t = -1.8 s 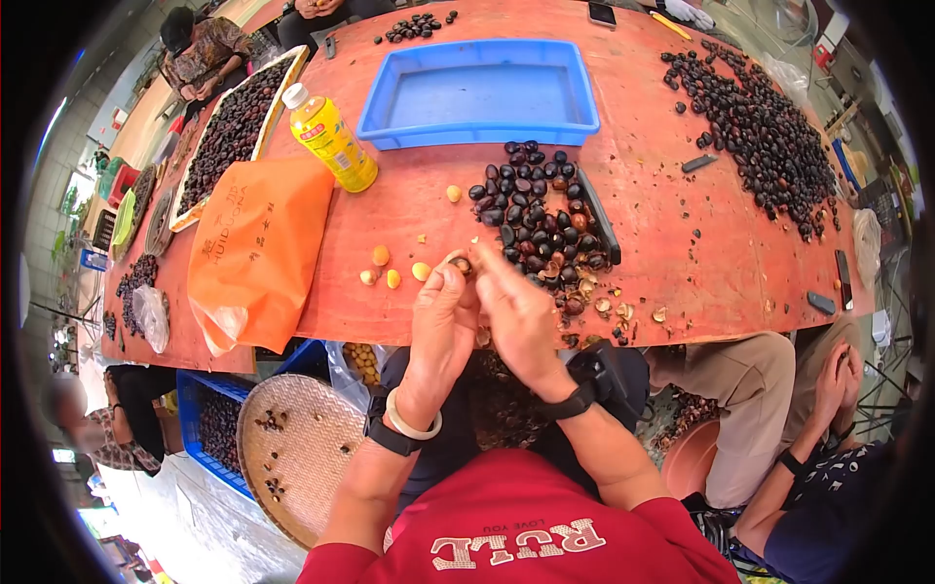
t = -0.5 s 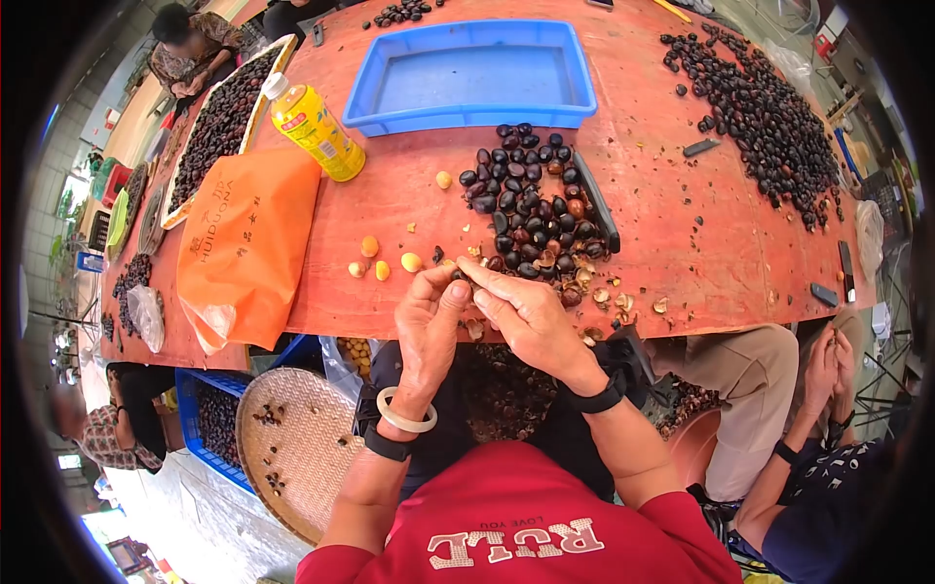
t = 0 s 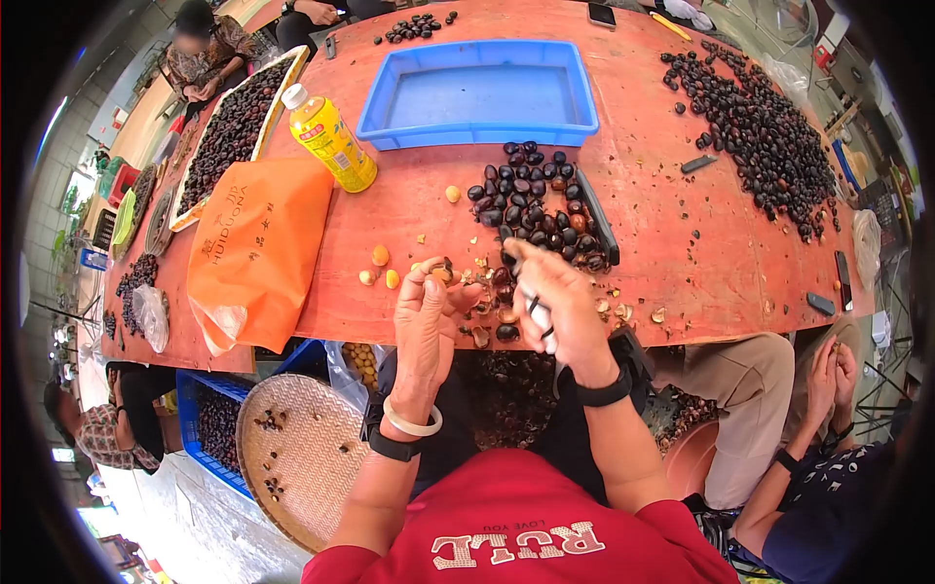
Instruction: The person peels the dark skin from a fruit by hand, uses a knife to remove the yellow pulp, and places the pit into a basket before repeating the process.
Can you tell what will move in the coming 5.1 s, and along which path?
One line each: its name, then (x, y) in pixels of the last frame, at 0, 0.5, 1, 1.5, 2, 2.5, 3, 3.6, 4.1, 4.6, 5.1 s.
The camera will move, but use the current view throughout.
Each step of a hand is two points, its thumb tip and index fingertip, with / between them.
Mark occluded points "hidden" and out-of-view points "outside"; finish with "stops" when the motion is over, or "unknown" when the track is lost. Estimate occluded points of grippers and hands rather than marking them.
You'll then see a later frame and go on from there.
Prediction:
dark-shelled nut with yellow kernel: (440, 273) (459, 282) (467, 283) (440, 273) (450, 279) (463, 282) (466, 280) (466, 283) (454, 286) stops
small white-handled knife: (535, 310) (492, 328) (494, 321) (497, 330) (492, 332) (493, 333) (501, 329) (499, 333) (507, 319) (515, 305) (483, 322)
left hand: (430, 279)/(438, 260) (450, 285)/(456, 270) (465, 293)/(461, 277) (428, 278)/(435, 259) (443, 280)/(447, 269) (456, 288)/(454, 269) (467, 291)/(461, 274) (468, 291)/(462, 277) (459, 293)/(457, 276) (442, 288)/(451, 266) (448, 292)/(454, 280)
right hand: (530, 265)/(511, 242) (487, 304)/(473, 274) (492, 302)/(477, 274) (490, 292)/(466, 278) (488, 298)/(464, 280) (484, 303)/(469, 277) (498, 295)/(479, 273) (489, 303)/(473, 277) (477, 307)/(464, 277) (515, 256)/(504, 231) (483, 312)/(466, 277)

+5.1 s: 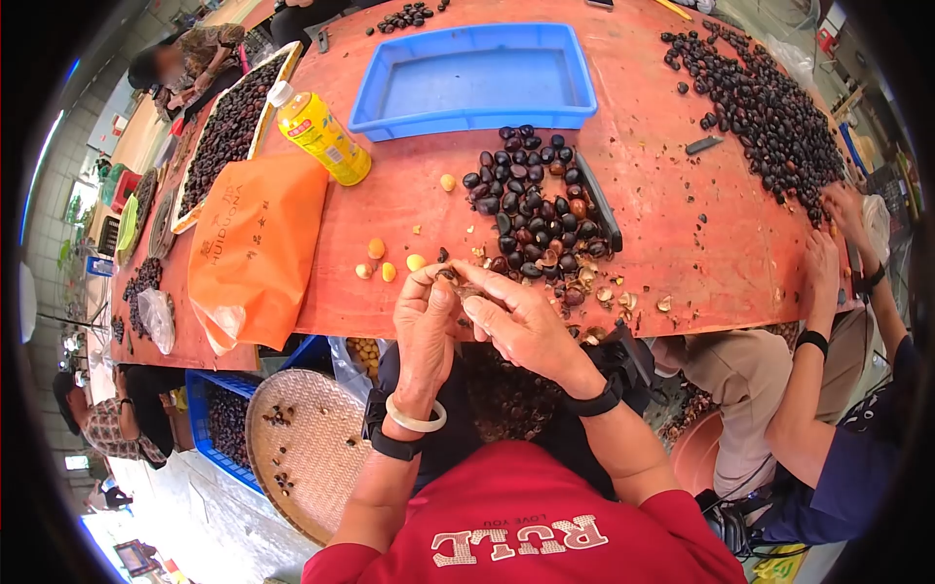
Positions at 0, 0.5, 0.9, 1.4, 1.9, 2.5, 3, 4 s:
small white-handled knife: (476, 315) (482, 316) (486, 317) (482, 321) (492, 323) (503, 324) (489, 306) (504, 325)
left hand: (439, 286)/(447, 273) (459, 288)/(458, 274) (452, 285)/(451, 267) (442, 284)/(447, 262) (462, 289)/(461, 271) (446, 282)/(449, 254) (461, 292)/(459, 273) (461, 291)/(456, 274)
right hand: (475, 306)/(459, 269) (482, 296)/(467, 268) (478, 275)/(458, 256) (476, 297)/(457, 266) (487, 296)/(469, 271) (493, 282)/(470, 259) (490, 307)/(472, 272) (490, 294)/(466, 273)

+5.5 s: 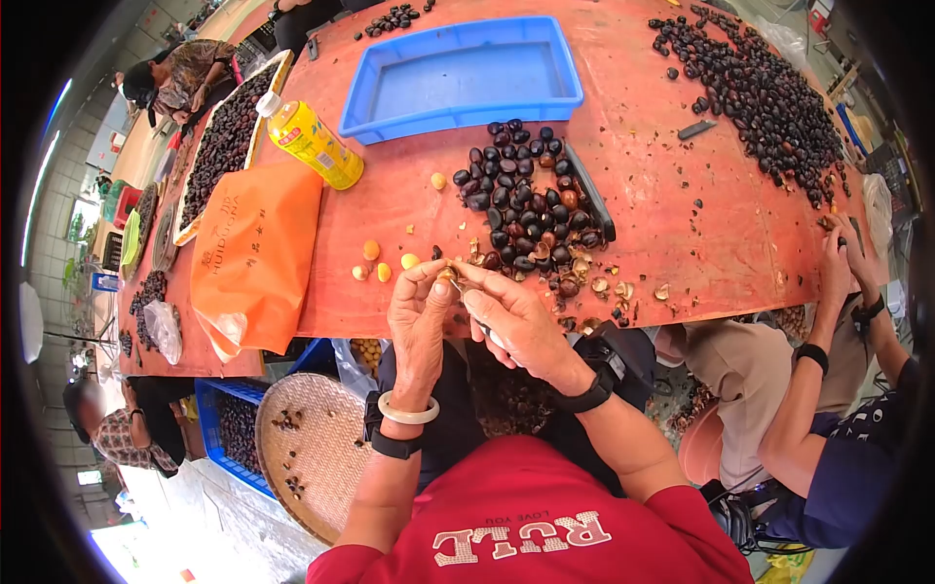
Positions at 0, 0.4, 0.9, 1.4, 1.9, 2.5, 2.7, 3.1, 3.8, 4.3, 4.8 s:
dark-shelled nut with yellow kernel: (446, 274) (449, 278) (451, 277) (446, 272) (440, 273) (426, 269) (419, 270) (434, 274) (444, 273) (438, 270) (438, 265)
small white-handled knife: (482, 324) (487, 326) (490, 325) hidden hidden (478, 330) (477, 338) (477, 324) (484, 321) (484, 312) (484, 304)
left hand: (443, 281)/(443, 264) (447, 284)/(444, 268) (451, 284)/(446, 265) (445, 277)/(442, 258) (435, 282)/(441, 274) (411, 272)/(431, 255) (405, 271)/(428, 251) (425, 277)/(442, 259) (441, 274)/(444, 262) (437, 271)/(444, 264) (423, 269)/(446, 255)
right hand: (475, 293)/(454, 267) (478, 296)/(457, 271) (476, 288)/(456, 268) (471, 292)/(459, 265) (461, 292)/(442, 271) (469, 284)/(439, 273) (466, 305)/(436, 291) (469, 298)/(454, 265) (472, 289)/(455, 264) (462, 291)/(449, 268) (475, 264)/(460, 245)

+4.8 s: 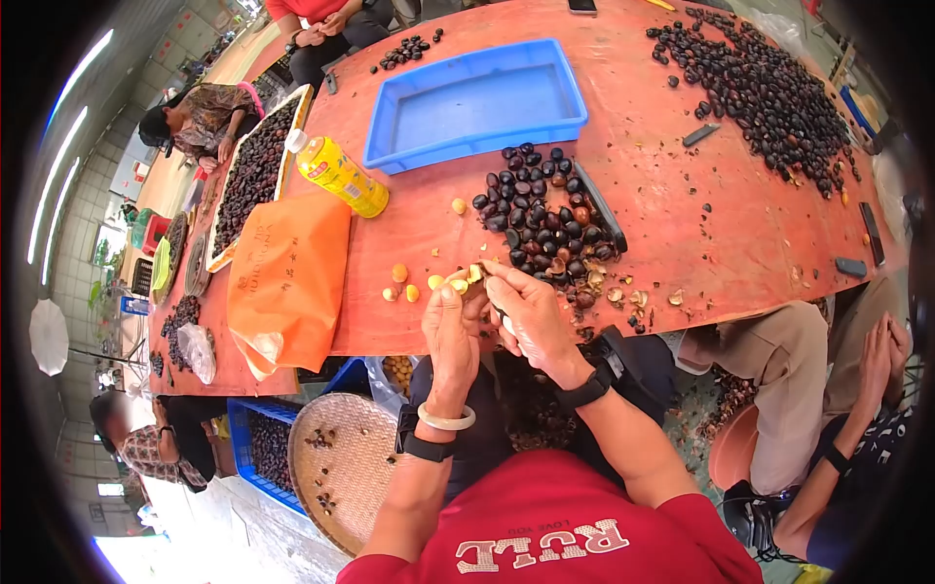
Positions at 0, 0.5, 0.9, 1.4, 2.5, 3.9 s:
dark-shelled nut with yellow kernel: (460, 283) (456, 298) (425, 352) (336, 423) hidden hidden
small white-handled knife: (504, 317) (501, 341) (488, 376) (508, 376) (589, 372) (526, 335)
dark-shelled nut with yellow kernel: hidden hidden hidden hidden (514, 294) (472, 294)
left hand: (446, 288)/(468, 274) (438, 300)/(459, 291) (404, 352)/(418, 341) (338, 431)/(340, 417) (508, 312)/(504, 291) (466, 303)/(469, 277)
right hand: (494, 280)/(480, 264) (485, 309)/(472, 287) (468, 355)/(450, 330) (485, 340)/(473, 324) (590, 341)/(566, 317) (515, 302)/(499, 283)

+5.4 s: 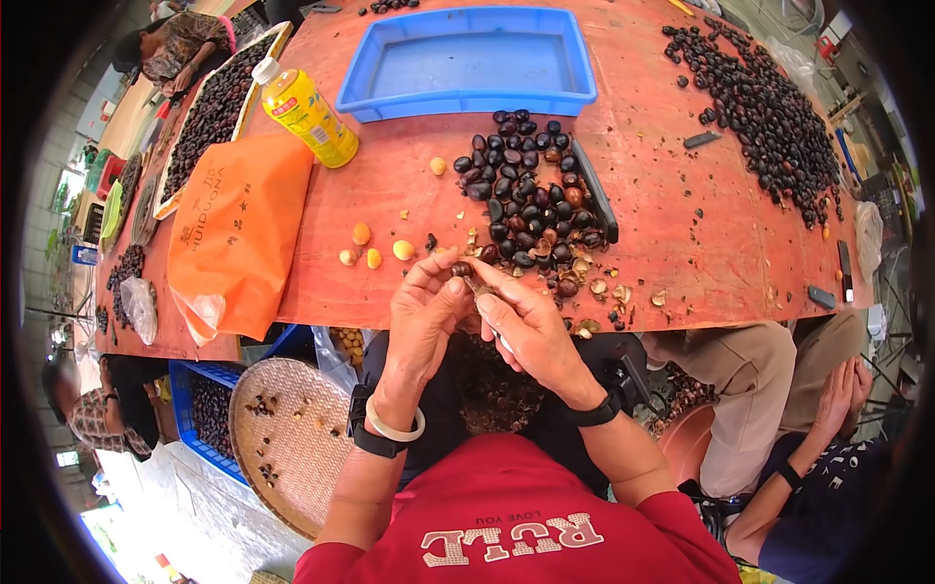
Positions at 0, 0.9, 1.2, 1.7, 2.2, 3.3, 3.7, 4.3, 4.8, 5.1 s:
right hand: (488, 301)/(474, 262) (492, 299)/(476, 269) (497, 294)/(478, 268) (489, 305)/(474, 272) (489, 304)/(471, 274) (505, 290)/(481, 265) (494, 302)/(473, 269) (490, 304)/(479, 264) (491, 304)/(477, 268) (483, 303)/(474, 264)

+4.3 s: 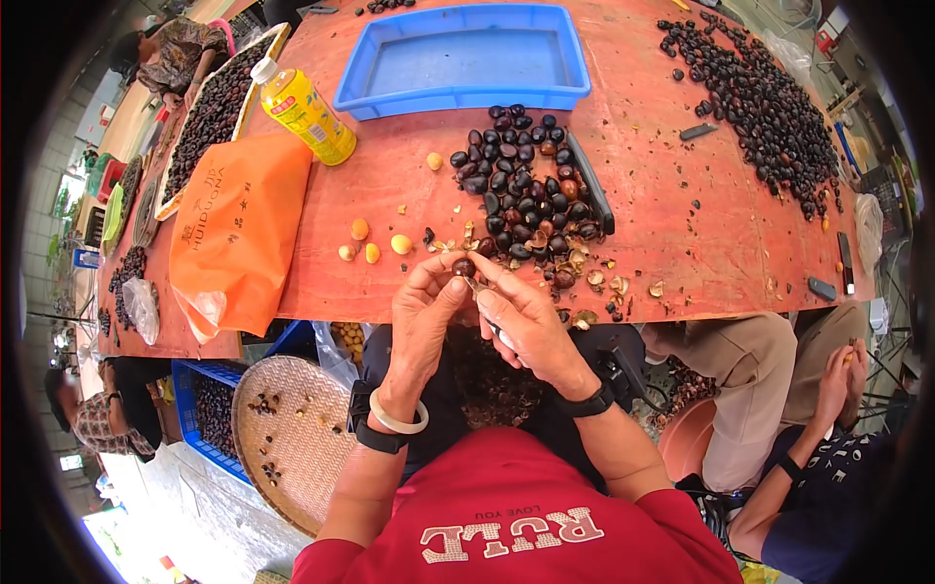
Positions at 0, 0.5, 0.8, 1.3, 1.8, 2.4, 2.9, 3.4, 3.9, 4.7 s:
small white-handled knife: (495, 327) (496, 326) (489, 326) (482, 349) (497, 431) (498, 422) (496, 398) (491, 400) (477, 385) (491, 401)
dark-shelled nut with yellow kernel: (463, 269) (462, 271) (458, 266) (449, 287) (467, 383) (458, 367) (460, 349) (458, 343) (449, 331) (453, 335)
left hand: (460, 280)/(461, 257) (463, 280)/(461, 257) (458, 277)/(458, 255) (450, 298)/(453, 275) (464, 400)/(468, 370) (455, 379)/(462, 356) (457, 359)/(465, 336) (452, 355)/(459, 329) (442, 342)/(451, 322) (442, 345)/(449, 315)
right hand: (486, 295)/(475, 256) (486, 295)/(473, 260) (479, 294)/(470, 257) (475, 315)/(461, 277) (490, 405)/(474, 365) (487, 401)/(470, 360) (493, 374)/(478, 335) (483, 375)/(471, 332) (468, 354)/(457, 318) (483, 371)/(469, 325)

